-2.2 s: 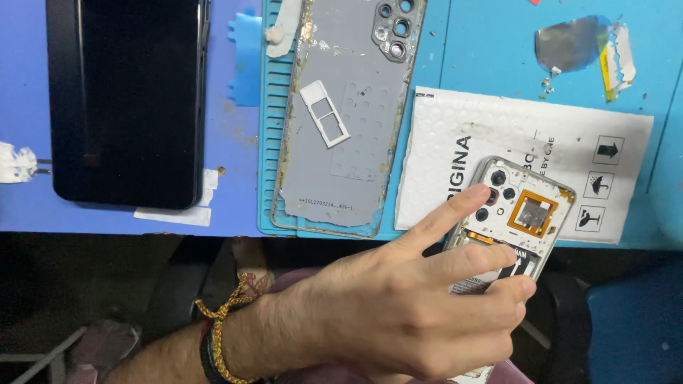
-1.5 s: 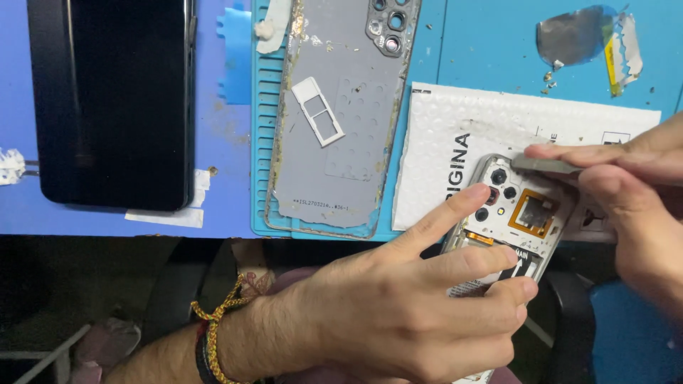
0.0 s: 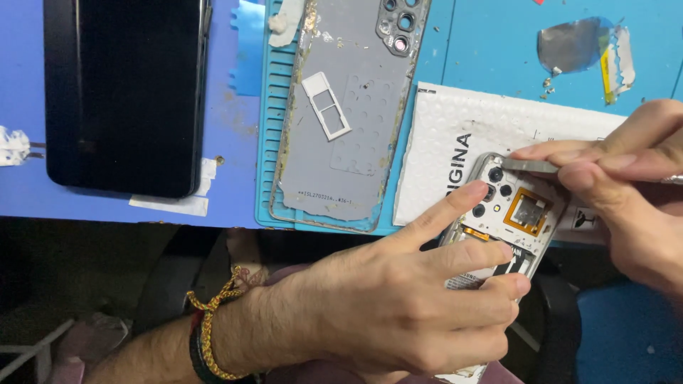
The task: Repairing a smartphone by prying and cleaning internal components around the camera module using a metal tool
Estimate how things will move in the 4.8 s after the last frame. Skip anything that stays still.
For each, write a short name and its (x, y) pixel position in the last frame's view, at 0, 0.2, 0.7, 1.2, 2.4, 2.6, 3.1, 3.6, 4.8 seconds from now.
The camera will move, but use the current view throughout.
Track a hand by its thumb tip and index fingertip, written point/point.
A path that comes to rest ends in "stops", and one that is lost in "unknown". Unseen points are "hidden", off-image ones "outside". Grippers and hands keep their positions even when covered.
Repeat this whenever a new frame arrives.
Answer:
opened smartphone with exposed battery: (491, 263) (492, 263) (492, 266) (493, 267) (479, 261) (476, 261) (477, 261) (484, 264) (495, 270)
flat metal pry tool: (585, 171) (585, 172) (587, 171) (588, 171) (582, 177) (579, 180) (577, 179) (574, 173) (586, 149)
left hand: (491, 340)/(483, 319) (495, 349)/(476, 324) (485, 335)/(479, 323) (478, 330)/(484, 320) (494, 306)/(480, 318) (495, 306)/(478, 317) (505, 308)/(480, 317) (504, 355)/(480, 320) (455, 316)/(497, 314)
right hand: (566, 170)/(525, 163) (561, 174)/(527, 167) (561, 165)/(542, 165) (570, 167)/(536, 167) (588, 177)/(580, 186) (574, 179)/(554, 183) (569, 181)/(548, 180) (555, 172)/(545, 182) (535, 149)/(508, 138)

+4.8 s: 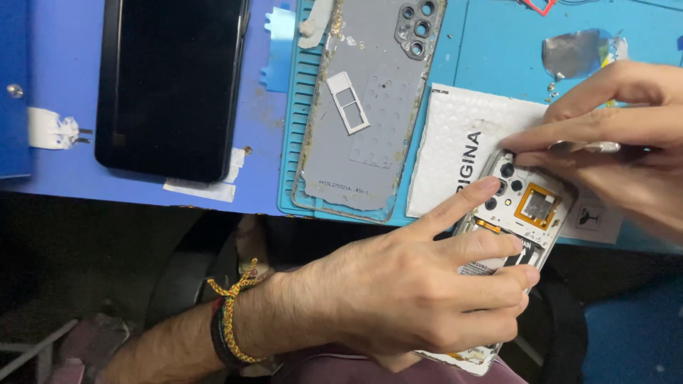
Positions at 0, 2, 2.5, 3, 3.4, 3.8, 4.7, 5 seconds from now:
opened smartphone with exposed battery: (497, 259) (523, 231) (548, 224) (541, 224) (535, 222) (535, 220) (546, 221) (537, 222)
flat metal pry tool: (582, 147) hidden (667, 224) (638, 250) (616, 227) (609, 229) (649, 208) (642, 219)
left hand: (460, 303)/(500, 299) (509, 326)/(536, 298) (548, 283)/(566, 276) (546, 287)/(574, 274) (549, 274)/(571, 267) (555, 275)/(568, 262) (551, 273)/(571, 263) (547, 281)/(563, 267)

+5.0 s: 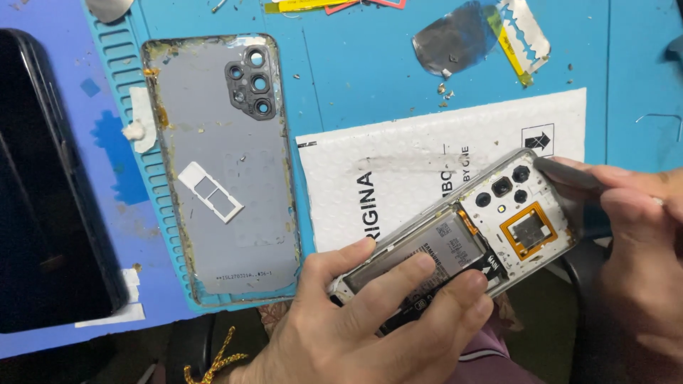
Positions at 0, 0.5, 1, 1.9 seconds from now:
flat metal pry tool: (608, 188) (592, 192) (585, 194) (572, 197)
right hand: (628, 181)/(585, 188) (616, 185)/(570, 195) (603, 209)/(592, 227) (598, 271)/(569, 197)

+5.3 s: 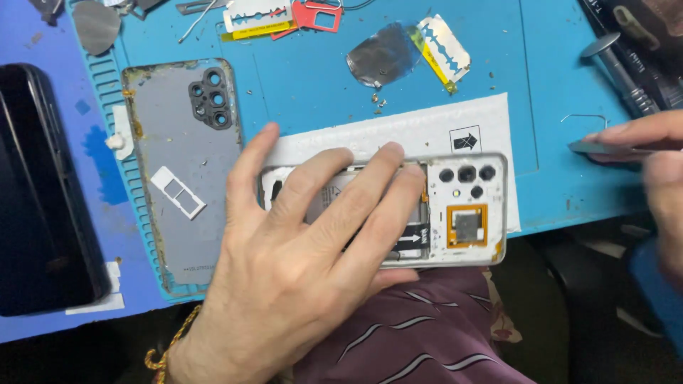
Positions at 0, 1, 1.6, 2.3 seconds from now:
opened smartphone with exposed battery: (382, 211) (377, 199) stops
flat metal pry tool: hidden (598, 164) (582, 167) (592, 168)
left hand: (440, 257)/(411, 166) (396, 226)/(392, 218) (398, 218)/(391, 214) (399, 220)/(390, 216)

